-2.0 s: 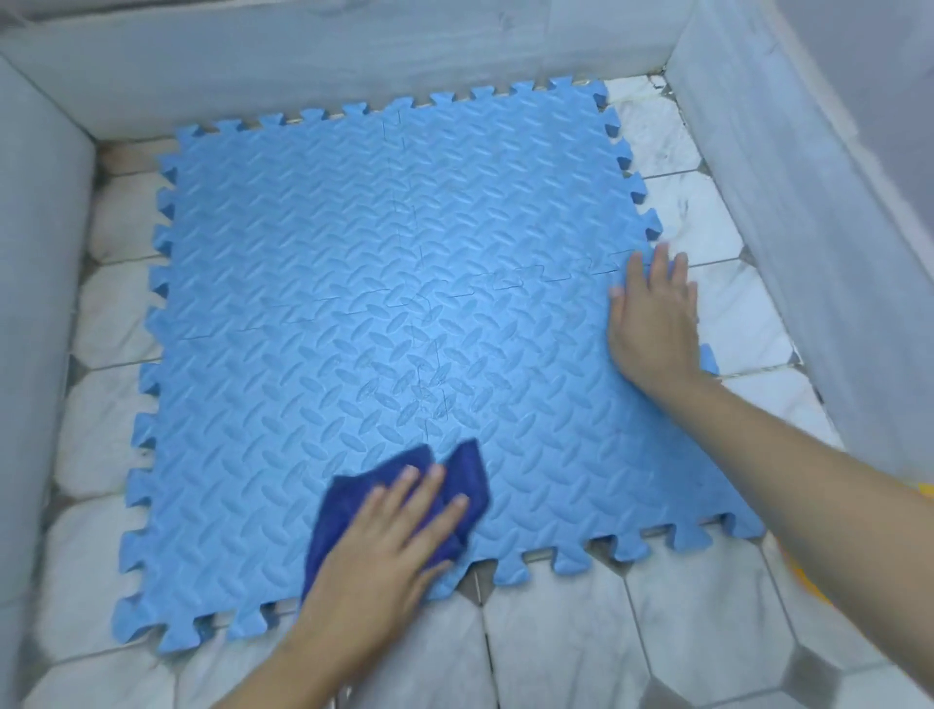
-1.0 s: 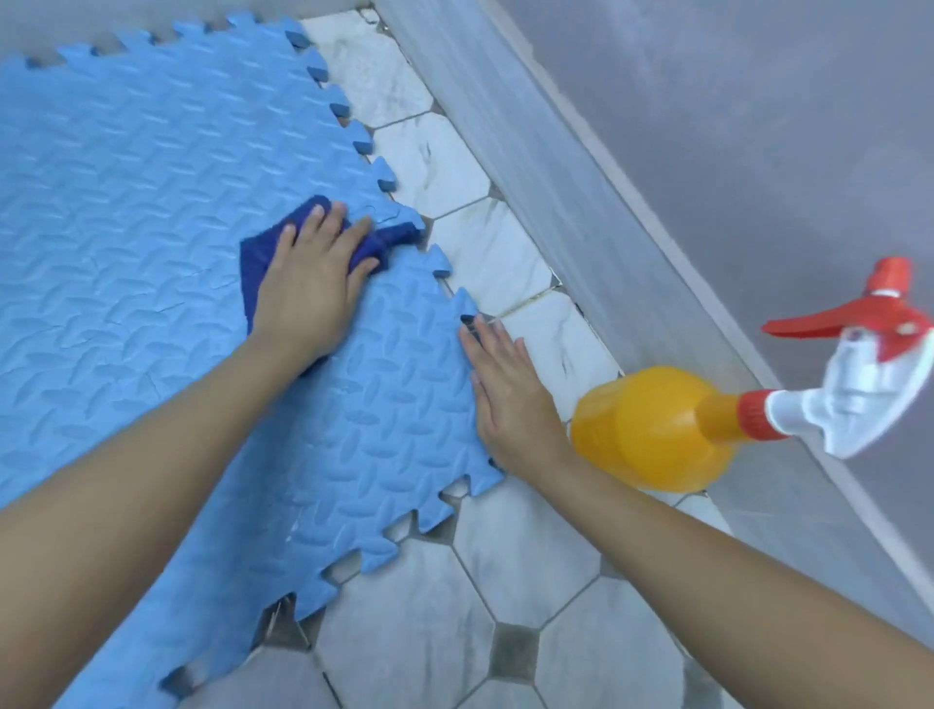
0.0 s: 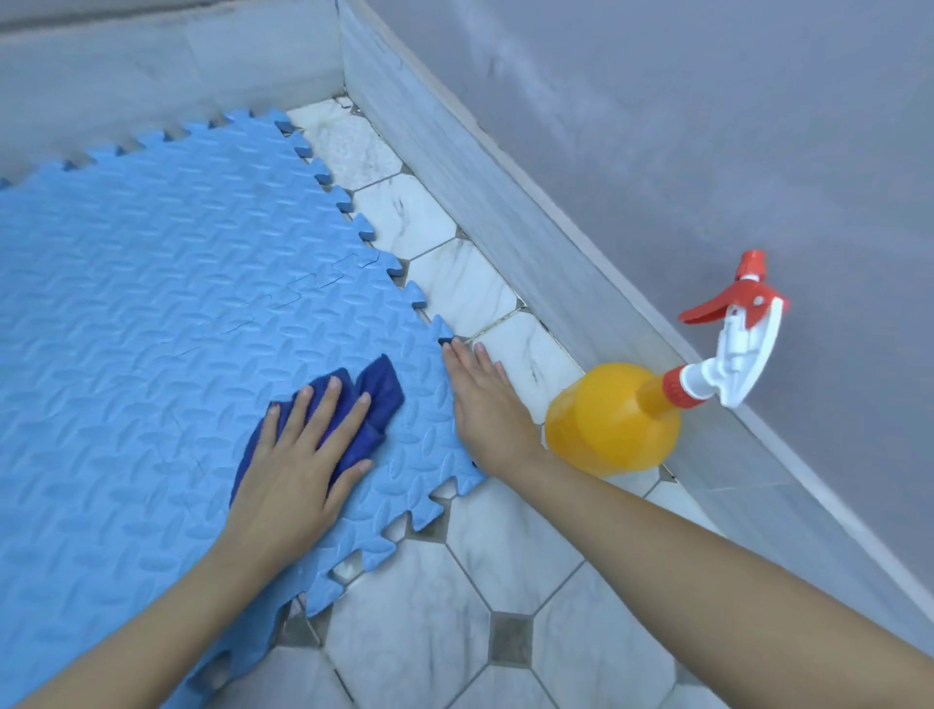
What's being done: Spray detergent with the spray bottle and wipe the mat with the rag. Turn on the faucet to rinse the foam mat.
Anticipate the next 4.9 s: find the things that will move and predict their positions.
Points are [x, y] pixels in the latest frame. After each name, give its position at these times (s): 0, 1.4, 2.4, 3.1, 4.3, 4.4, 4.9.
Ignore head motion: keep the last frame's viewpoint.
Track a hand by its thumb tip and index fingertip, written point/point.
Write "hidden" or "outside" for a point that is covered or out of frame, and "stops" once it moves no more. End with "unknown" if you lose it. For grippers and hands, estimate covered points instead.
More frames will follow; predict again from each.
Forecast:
blue foam puzzle mat: [153, 365] [153, 365] [141, 372] [85, 337] outside outside outside
dark blue rag: [314, 439] [556, 610] hidden hidden hidden hidden hidden
left hand: [364, 455]/[357, 398] [561, 190]/[515, 14] outside outside outside outside outside
right hand: [467, 389]/[451, 340] outside [333, 289]/[391, 252] [320, 111]/[371, 174] outside unknown

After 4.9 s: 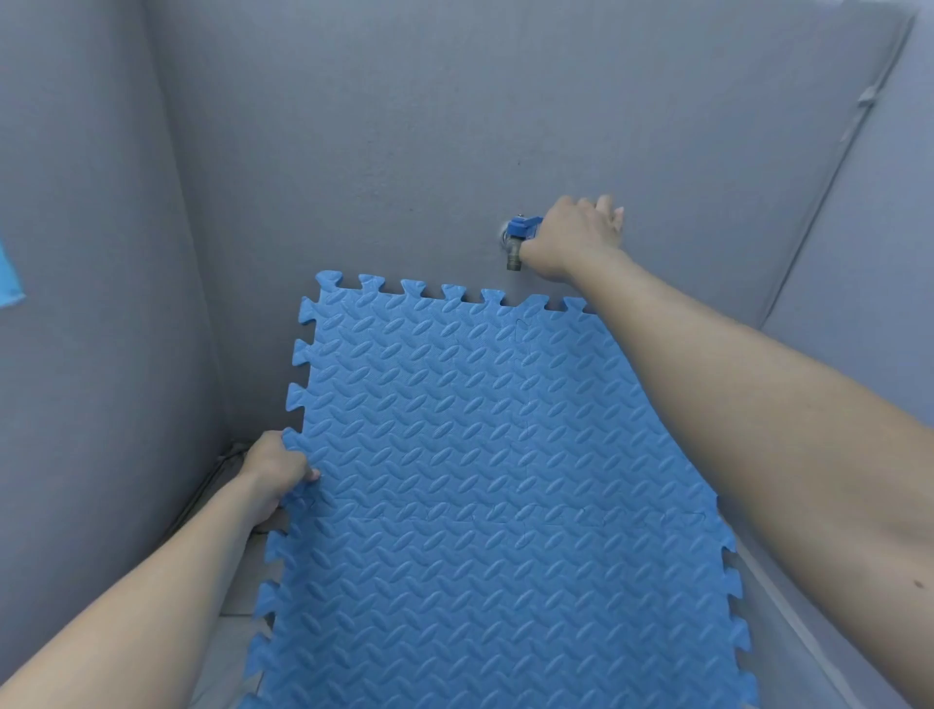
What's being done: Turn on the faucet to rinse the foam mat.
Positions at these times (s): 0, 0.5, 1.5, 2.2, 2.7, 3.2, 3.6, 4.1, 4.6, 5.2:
blue foam puzzle mat: [508, 512] [537, 531] [484, 553] [477, 607] [500, 539] [474, 539] [468, 540] [484, 505] [488, 541] [481, 531]
blue faucet lever handle: [537, 225] [556, 223] stops
left hand: [315, 478]/[317, 458] [353, 490]/[343, 450] [299, 513]/[289, 471] [334, 435]/[308, 439] [333, 414]/[310, 415] [324, 427]/[286, 430] [321, 430]/[288, 437] [315, 443]/[281, 441] stops
right hand: [539, 241]/[568, 221] [562, 242]/[597, 230] [655, 468]/[692, 452] [438, 492]/[450, 443] [457, 591]/[436, 539] [604, 601]/[608, 538] [589, 675]/[566, 616] [437, 549]/[419, 508] [456, 629]/[416, 585] [532, 416]/[520, 342]

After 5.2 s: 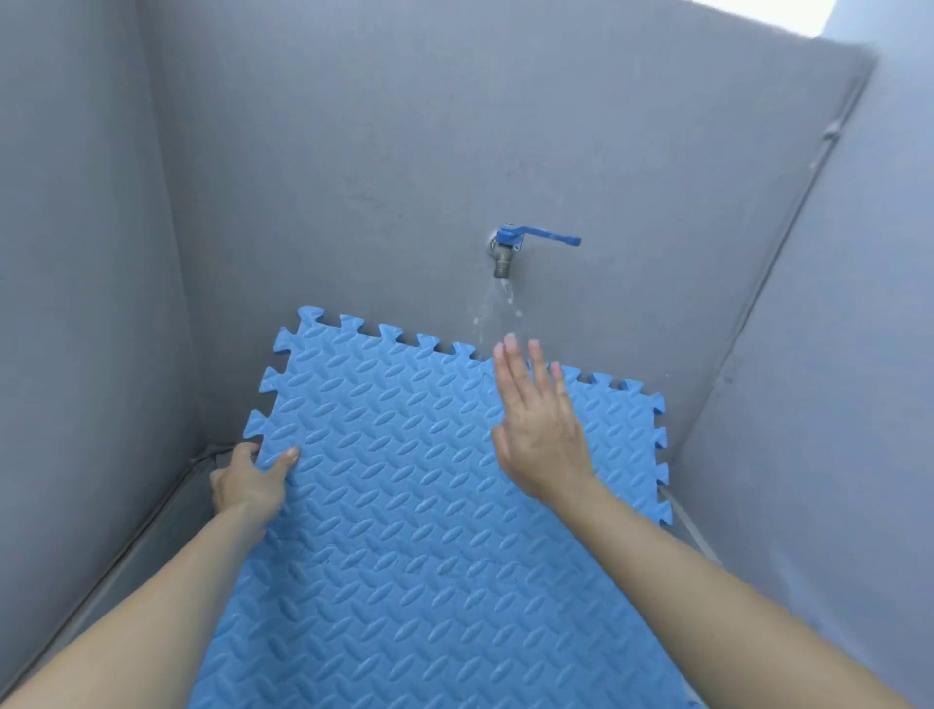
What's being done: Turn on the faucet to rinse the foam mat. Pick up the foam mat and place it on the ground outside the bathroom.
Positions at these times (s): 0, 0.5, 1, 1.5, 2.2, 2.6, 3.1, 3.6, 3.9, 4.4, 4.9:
blue foam puzzle mat: [460, 541] [460, 547] [459, 557] [460, 558] [457, 559] [449, 566] [450, 595] [447, 597] [446, 589] [502, 639] [492, 598]
left hand: [293, 444]/[256, 447] [295, 444]/[257, 445] [294, 445]/[255, 446] [294, 445]/[255, 446] [293, 446]/[254, 447] [292, 445]/[252, 447] [261, 570]/[230, 589] [220, 578]/[181, 607] [209, 554]/[141, 575] [510, 477]/[450, 524] outside/[629, 572]
right hand: [515, 425]/[504, 352] [557, 312]/[570, 238] [553, 312]/[571, 235] [558, 315]/[571, 235] [557, 322]/[570, 238] [583, 545]/[645, 484] [616, 621]/[657, 646] [635, 643]/[681, 664] [683, 591]/[734, 642] [729, 533]/[806, 582] [706, 518]/[737, 500]

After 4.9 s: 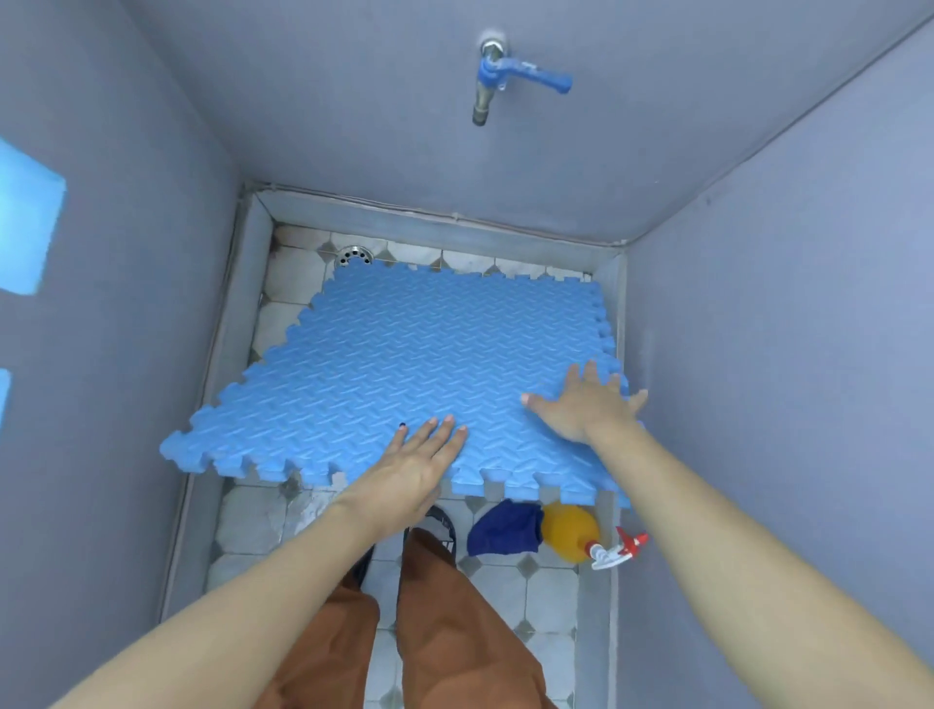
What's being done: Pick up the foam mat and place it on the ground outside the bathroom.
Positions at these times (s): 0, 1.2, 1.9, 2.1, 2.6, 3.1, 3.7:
blue foam puzzle mat: [435, 368] outside outside outside outside outside outside
left hand: [432, 474]/[462, 419] outside outside unknown
right hand: [522, 391]/[573, 360] outside outside outside outside outside outside

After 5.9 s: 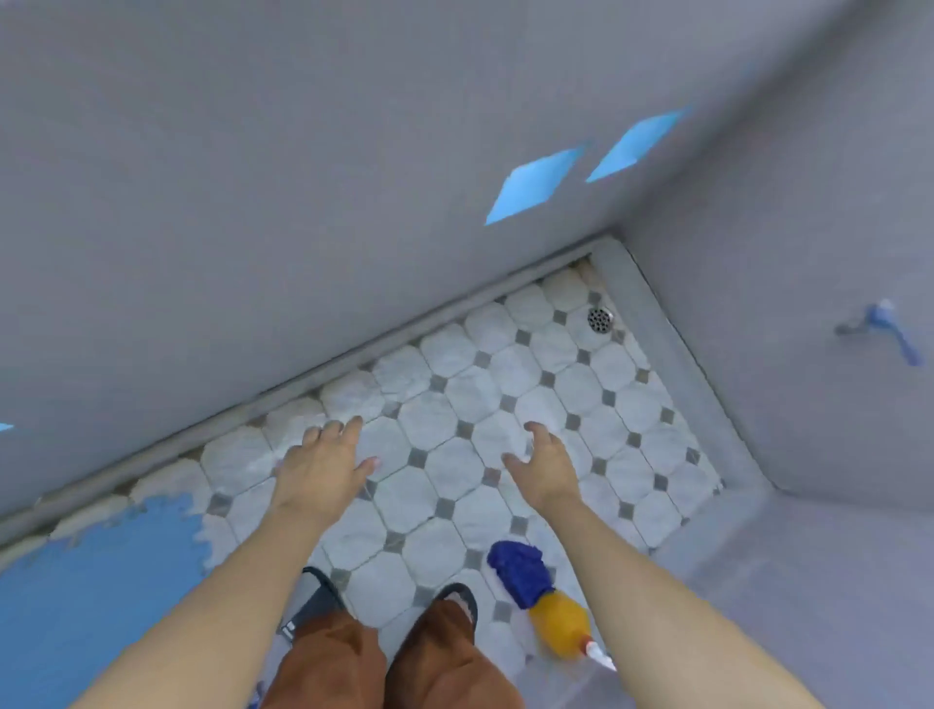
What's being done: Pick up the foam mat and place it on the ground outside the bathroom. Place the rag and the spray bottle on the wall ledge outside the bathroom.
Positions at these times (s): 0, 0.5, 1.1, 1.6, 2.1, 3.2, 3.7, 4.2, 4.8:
dark blue rag: [520, 572] [520, 572] [525, 576] [532, 568] [875, 444] outside outside outside outside
orange spray bottle: [566, 629] [566, 629] [574, 637] [598, 645] outside outside outside outside outside
left hand: [378, 451]/[360, 414] [637, 534]/[622, 494] [541, 579]/[542, 547] [547, 566]/[546, 548] outside/[888, 441] outside outside outside outside
right hand: [507, 454]/[526, 426] [715, 672]/[704, 653] [606, 647]/[630, 650] [632, 672]/[651, 646] outside outside unknown

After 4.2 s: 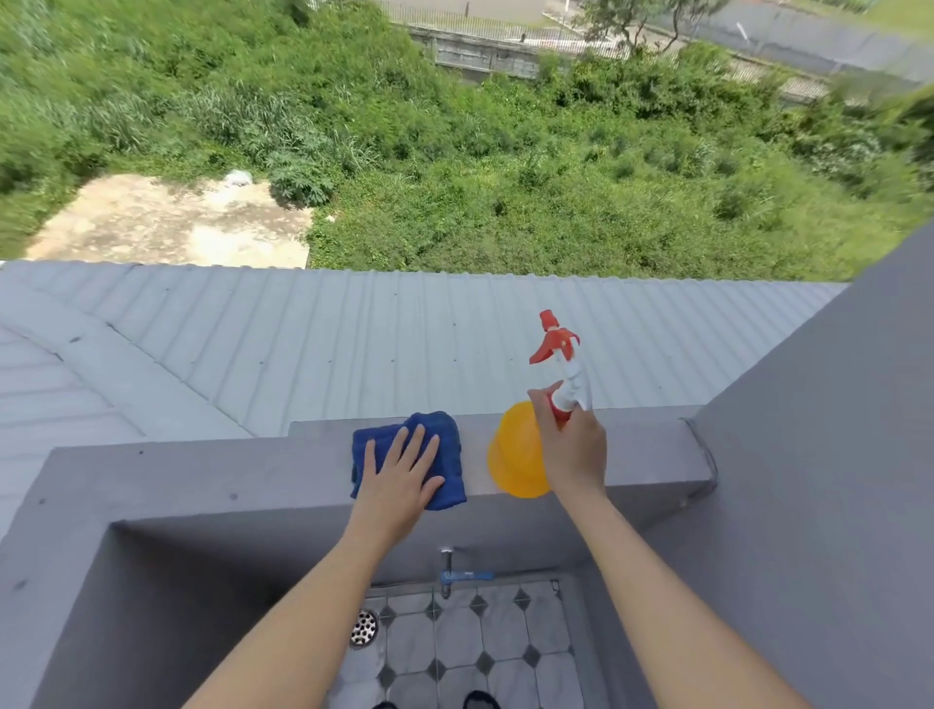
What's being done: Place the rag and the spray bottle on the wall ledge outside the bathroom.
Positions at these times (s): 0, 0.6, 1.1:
dark blue rag: [409, 460] [387, 466] [366, 471]
orange spray bottle: [534, 431] [516, 436] [494, 435]
left hand: [431, 468]/[421, 453] [443, 474]/[426, 437] [428, 477]/[418, 423]
right hand: [539, 390]/[546, 398] [527, 393]/[555, 391] [499, 382]/[523, 379]

